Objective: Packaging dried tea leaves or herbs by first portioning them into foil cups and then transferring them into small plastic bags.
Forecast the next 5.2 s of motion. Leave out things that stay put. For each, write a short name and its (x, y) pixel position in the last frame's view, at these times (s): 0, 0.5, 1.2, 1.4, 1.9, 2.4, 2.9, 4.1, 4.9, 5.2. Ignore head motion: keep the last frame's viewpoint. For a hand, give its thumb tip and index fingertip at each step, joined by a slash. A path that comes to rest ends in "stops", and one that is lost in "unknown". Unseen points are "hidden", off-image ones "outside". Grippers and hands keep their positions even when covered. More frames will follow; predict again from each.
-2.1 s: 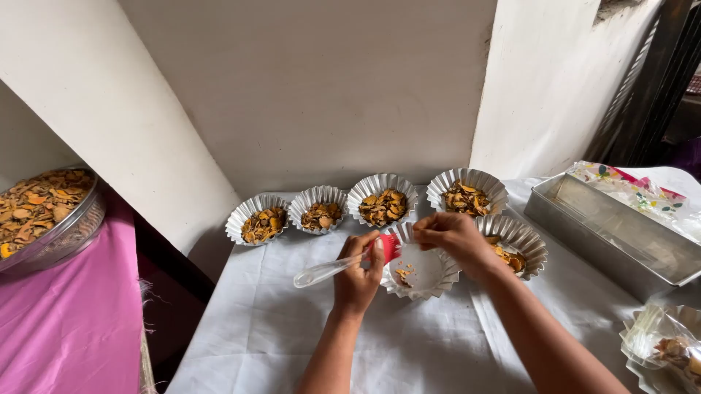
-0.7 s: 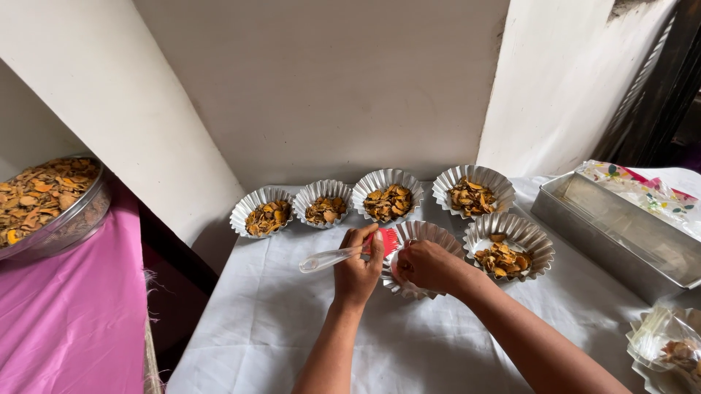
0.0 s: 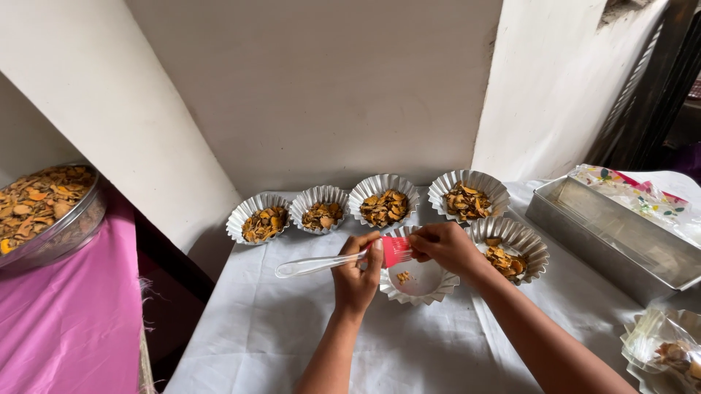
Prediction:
red silicone brush with clear handle: (345, 259) (352, 258) (347, 256) (348, 255) (344, 259) (350, 258) (305, 266) (284, 210) (282, 215) (282, 215)
left hand: (378, 244)/(379, 236) (382, 248)/(382, 239) (377, 241)/(377, 235) (376, 240)/(377, 235) (379, 242)/(380, 235) (377, 243)/(379, 237) (325, 233)/(316, 219) (278, 218)/(278, 212) (402, 263)/(394, 245) (365, 266)/(369, 245)
right hand: (410, 240)/(409, 244) (499, 248)/(498, 248) (399, 281)/(407, 285) (401, 277)/(407, 283) (409, 248)/(410, 250) (494, 246)/(496, 251) (467, 237)/(466, 234) (450, 247)/(449, 243) (532, 237)/(519, 215) (542, 257)/(519, 226)

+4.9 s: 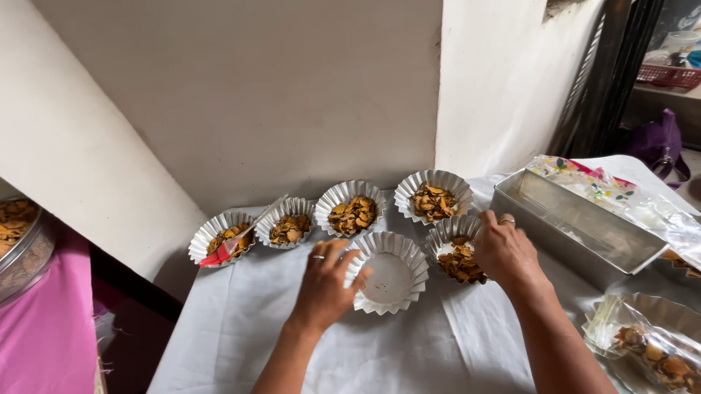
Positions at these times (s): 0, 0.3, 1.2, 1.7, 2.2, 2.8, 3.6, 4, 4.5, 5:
empty fluted foil cup: (384, 273) (374, 271) (239, 325) stops
fluted foil cup with dried herbs: (463, 250) (457, 252) (419, 258) (401, 273) stops
small clear plastic bag: hidden hidden hidden hidden hidden (543, 176) (426, 254) (432, 260) stops
dried orange herb slices: (461, 263) (457, 264) (417, 267) (398, 282) stops
left hand: (369, 270)/(360, 252) (334, 276)/(337, 254) (194, 272)/(187, 266) (349, 266)/(349, 252) (426, 292)/(420, 271) (424, 296)/(416, 276) (415, 271)/(410, 263) (443, 300)/(425, 258) (418, 279)/(422, 268) (427, 292)/(414, 252)
right hand: (493, 232)/(481, 211) (504, 251)/(483, 222) (454, 251)/(440, 239) (444, 216)/(440, 199) (556, 216)/(539, 189) (562, 194)/(553, 200) (401, 296)/(441, 202) (407, 278)/(458, 195) (416, 279)/(433, 213) (411, 283)/(413, 233)

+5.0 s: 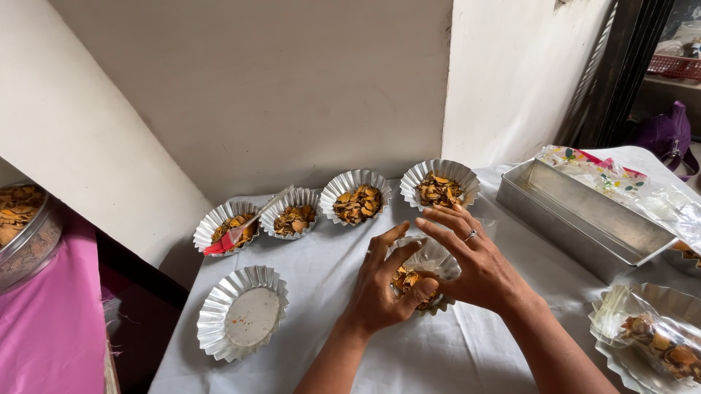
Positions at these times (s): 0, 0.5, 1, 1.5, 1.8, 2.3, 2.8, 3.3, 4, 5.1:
fluted foil cup with dried herbs: (421, 275) (421, 275) (421, 275) (402, 266) (395, 259) stops
small clear plastic bag: (436, 252) (424, 256) (434, 245) (440, 230) (437, 233) (435, 237) (432, 242) (420, 247) (416, 251) (438, 224)
dried orange herb slices: (412, 287) (412, 287) (412, 287) (412, 287) (412, 287) (405, 267) (390, 244) (392, 230) (399, 246) (400, 275)
left hand: (433, 283)/(420, 244) (424, 272)/(424, 282) (414, 264)/(422, 234) (369, 266)/(379, 257) (386, 261)/(393, 251) (404, 271)/(395, 267) (386, 248)/(382, 242) (388, 230)/(382, 225) (400, 246)/(398, 239) (386, 294)/(386, 280)
right hand: (417, 275)/(420, 224) (421, 270)/(411, 228) (422, 259)/(427, 217) (432, 251)/(434, 199) (432, 255)/(431, 202) (427, 263)/(426, 211) (430, 264)/(426, 211) (412, 272)/(415, 214) (408, 276)/(413, 216) (421, 247)/(448, 190)

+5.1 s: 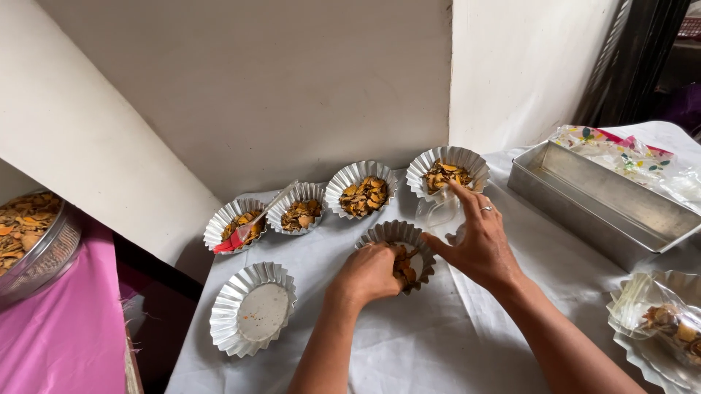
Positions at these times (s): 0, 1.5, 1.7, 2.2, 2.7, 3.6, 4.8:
small clear plastic bag: (442, 214) (424, 242) (424, 242) (432, 229) (453, 207) (435, 222) (510, 203)
dried orange herb slices: (403, 269) (389, 238) (398, 239) (405, 268) stops
left hand: (391, 286)/(392, 272) (397, 232)/(393, 224) (409, 235)/(405, 228) (393, 224)/(397, 205) (402, 252)/(399, 237) (391, 271)/(388, 270) (405, 277)/(393, 267)
right hand: (426, 239)/(451, 179) (415, 266)/(414, 205) (414, 268)/(414, 205) (422, 257)/(434, 191) (433, 230)/(466, 178) (426, 248)/(443, 184) (501, 239)/(521, 171)

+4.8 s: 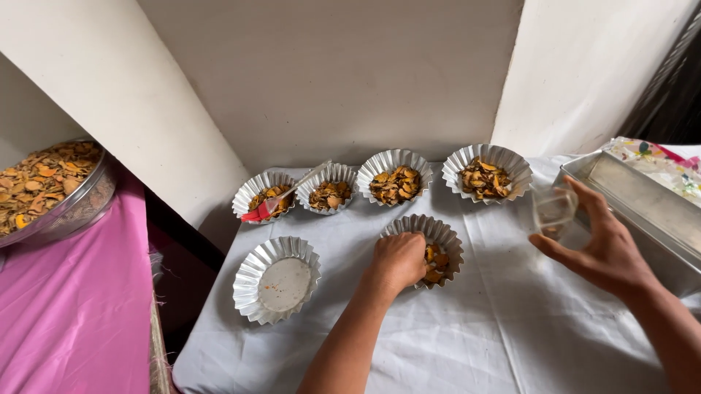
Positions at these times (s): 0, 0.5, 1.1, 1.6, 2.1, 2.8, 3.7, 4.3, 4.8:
small clear plastic bag: (553, 210) (516, 234) (455, 242) (461, 243) (510, 210) (495, 221) (476, 236) (475, 242) (473, 220)
dried orange herb slices: (434, 264) (426, 256) (424, 230) (436, 234) (427, 263) (426, 266) (457, 233) (465, 237) (479, 227)
left hand: (427, 271)/(416, 260) (412, 258)/(419, 244) (437, 239)/(434, 222) (442, 230)/(447, 218) (422, 233)/(424, 223) (404, 272)/(413, 256) (462, 239)/(456, 230) (481, 271)/(471, 246) (460, 243)/(467, 232)
right hand: (539, 245)/(570, 178) (499, 265)/(512, 197) (454, 274)/(452, 208) (450, 269)/(458, 203) (490, 229)/(524, 183) (474, 244)/(506, 181) (464, 264)/(477, 199) (463, 271)/(473, 207) (469, 263)/(509, 180)

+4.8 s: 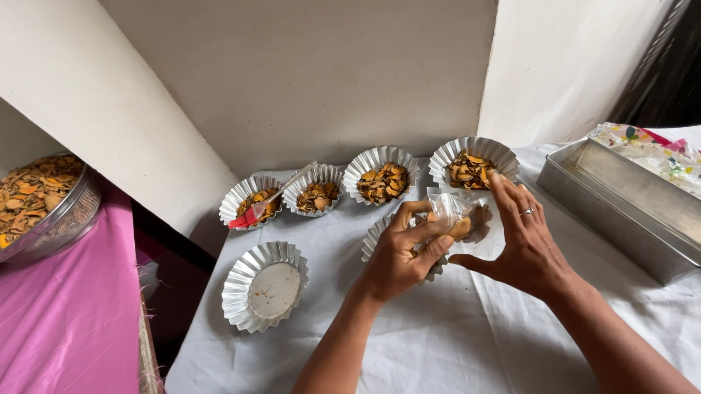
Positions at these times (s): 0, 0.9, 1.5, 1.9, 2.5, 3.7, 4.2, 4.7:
small clear plastic bag: (458, 217) (445, 198) (449, 205) (450, 206) (457, 208) (462, 231) (473, 214) (468, 219)
dried orange herb slices: (464, 223) (452, 203) (455, 211) (450, 212) (462, 213) hidden (425, 258) (425, 256)
left hand: (446, 241)/(452, 229) (437, 220)/(436, 209) (433, 228)/(435, 205) (437, 233)/(419, 215) (446, 242)/(447, 213) (473, 273)/(472, 230) (432, 270)/(414, 251) (425, 262)/(418, 252)
right hand: (458, 260)/(492, 174) (480, 216)/(515, 163) (499, 207)/(500, 210) (493, 207)/(487, 212) (496, 204)/(497, 209) (449, 265)/(474, 193) (466, 244)/(487, 181) (462, 249)/(477, 186)

